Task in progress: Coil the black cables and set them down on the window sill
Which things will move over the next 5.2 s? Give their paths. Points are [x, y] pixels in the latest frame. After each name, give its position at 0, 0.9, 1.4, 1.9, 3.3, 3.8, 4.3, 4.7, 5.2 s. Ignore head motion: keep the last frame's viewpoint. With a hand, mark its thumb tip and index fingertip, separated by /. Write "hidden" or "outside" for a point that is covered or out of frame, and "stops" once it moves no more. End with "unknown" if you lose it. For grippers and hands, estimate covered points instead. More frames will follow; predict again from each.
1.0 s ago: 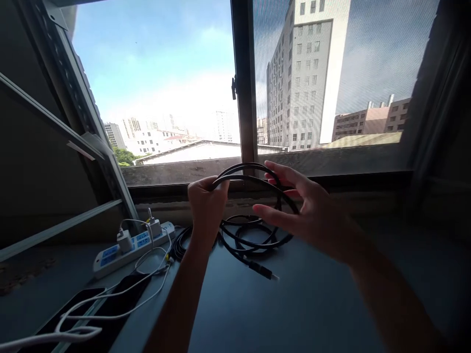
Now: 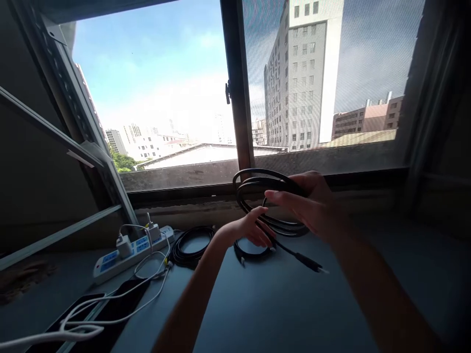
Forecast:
black HDMI cable: [271, 203] [250, 205] [250, 198] [247, 194] [245, 215] [245, 219] [236, 219] [240, 210] [242, 208]
left hand: [268, 207]/[275, 239] [242, 190]/[242, 188] [234, 190]/[240, 185] [223, 191]/[221, 193] [236, 196]/[239, 191] [241, 201]/[244, 200] [245, 203]/[236, 208] [240, 191]/[221, 205] [241, 184]/[241, 194]
right hand: [268, 194]/[299, 212] [260, 193]/[261, 186] [263, 186]/[266, 192] [254, 183]/[267, 203] [265, 202]/[252, 181] [272, 207]/[250, 184] [257, 219]/[250, 188] [263, 212]/[261, 184] [262, 214]/[257, 191]

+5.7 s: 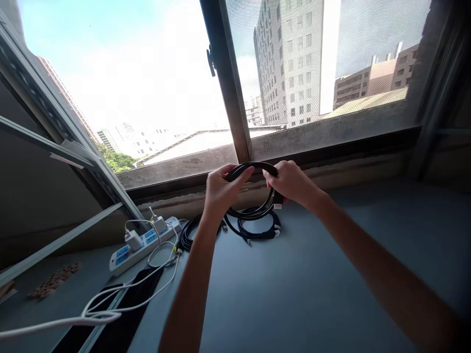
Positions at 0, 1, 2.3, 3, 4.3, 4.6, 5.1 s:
black HDMI cable: [250, 192] [258, 213] [262, 223] [260, 220] [266, 223] [264, 225] [261, 224]
left hand: [253, 171]/[247, 177] [244, 209]/[240, 202] [251, 218]/[244, 215] [247, 215]/[242, 211] [252, 217]/[247, 214] [244, 205]/[239, 207] [221, 209]/[215, 210]
right hand: [265, 173]/[269, 187] [268, 201]/[261, 196] [267, 211]/[269, 210] [267, 208]/[264, 203] [268, 211]/[265, 209] stops

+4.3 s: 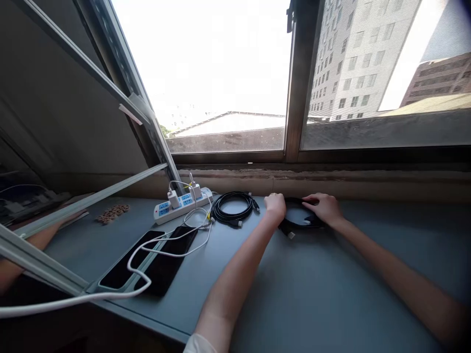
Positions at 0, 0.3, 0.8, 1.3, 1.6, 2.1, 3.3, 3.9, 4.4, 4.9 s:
black HDMI cable: [300, 215] [298, 216] [294, 214] [289, 214] [288, 215] [290, 213] [307, 210] stops
black HDMI cable: [233, 208] [233, 208] [233, 208] [229, 205] [228, 191] [275, 148] [375, 161] [336, 153] [328, 134] [347, 113]
left hand: [287, 205]/[281, 201] [283, 190]/[276, 191] [256, 189]/[249, 189] [251, 191]/[245, 186] [235, 170]/[233, 167] [268, 145]/[261, 142] [319, 136]/[325, 164] [320, 132]/[320, 151] [306, 119]/[309, 129] [263, 100]/[272, 118]
right hand: [305, 203]/[303, 200] [304, 203]/[302, 201] [304, 201]/[301, 200] [302, 200]/[299, 198] [302, 200]/[299, 199] [303, 193]/[299, 193] [330, 159]/[330, 152] [296, 186]/[313, 191] [354, 121]/[335, 129] [421, 102]/[406, 104]

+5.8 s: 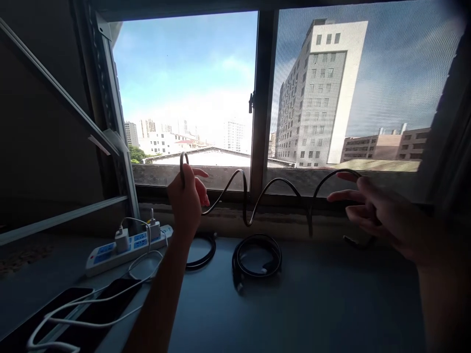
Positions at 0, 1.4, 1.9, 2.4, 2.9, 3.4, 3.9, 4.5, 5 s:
black HDMI cable: [265, 196] [270, 209] [270, 228] [275, 225] [276, 218] [280, 206] [289, 199] [283, 193] [279, 209]
left hand: [189, 162]/[209, 179] [261, 188]/[261, 224] [266, 198]/[261, 241] [263, 207]/[264, 206] [258, 196]/[248, 220] [268, 210]/[274, 225] [275, 201]/[283, 211] [262, 187]/[268, 193] [259, 191]/[261, 193]
right hand: [353, 180]/[335, 178] [270, 194]/[273, 183] [267, 226]/[258, 204] [281, 210]/[268, 200] [279, 204]/[301, 223] [283, 203]/[300, 229] [303, 208]/[328, 237] [299, 186]/[310, 175] [287, 194]/[286, 176]

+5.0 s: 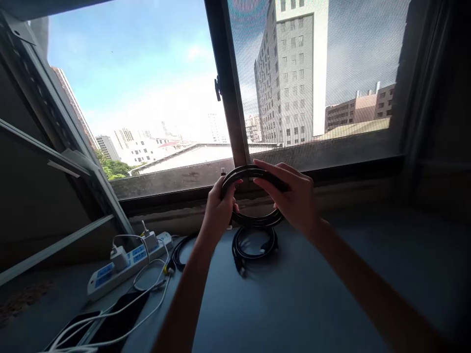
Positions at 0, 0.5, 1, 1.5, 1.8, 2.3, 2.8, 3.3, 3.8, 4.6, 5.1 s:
black HDMI cable: [256, 195] [262, 198] [258, 204] [269, 211] [271, 213] [268, 217] [268, 214] [267, 228] [268, 222] [260, 219] [263, 194]
left hand: [236, 181]/[239, 183] [248, 183]/[234, 167] [246, 182]/[248, 192] [253, 182]/[248, 198] [254, 182]/[252, 200] [255, 184]/[252, 202] [252, 183]/[254, 205] [255, 188]/[252, 205] [254, 185]/[254, 203] [252, 196]/[246, 217] [246, 180]/[244, 204]
right hand: [259, 179]/[253, 163] [267, 173]/[258, 167] [258, 180]/[250, 172] [254, 180]/[256, 183] [253, 178]/[262, 195] [252, 178]/[272, 200] [252, 185]/[257, 191] [251, 200]/[243, 190] [250, 198]/[249, 192] [253, 196]/[258, 187] [265, 172]/[280, 182]

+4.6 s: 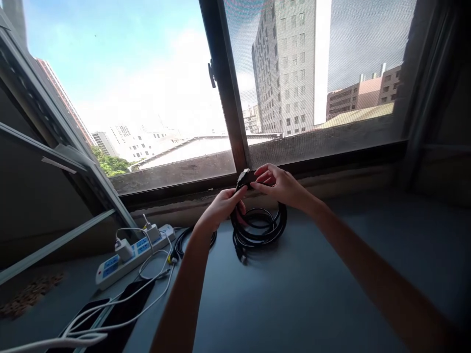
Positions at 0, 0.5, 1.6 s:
black HDMI cable: [258, 209] [260, 183] [259, 226]
left hand: [250, 186]/[245, 207] [243, 170]/[242, 194] [244, 226]/[242, 239]
right hand: [251, 186]/[256, 177] [262, 161]/[278, 171] [267, 216]/[267, 212]

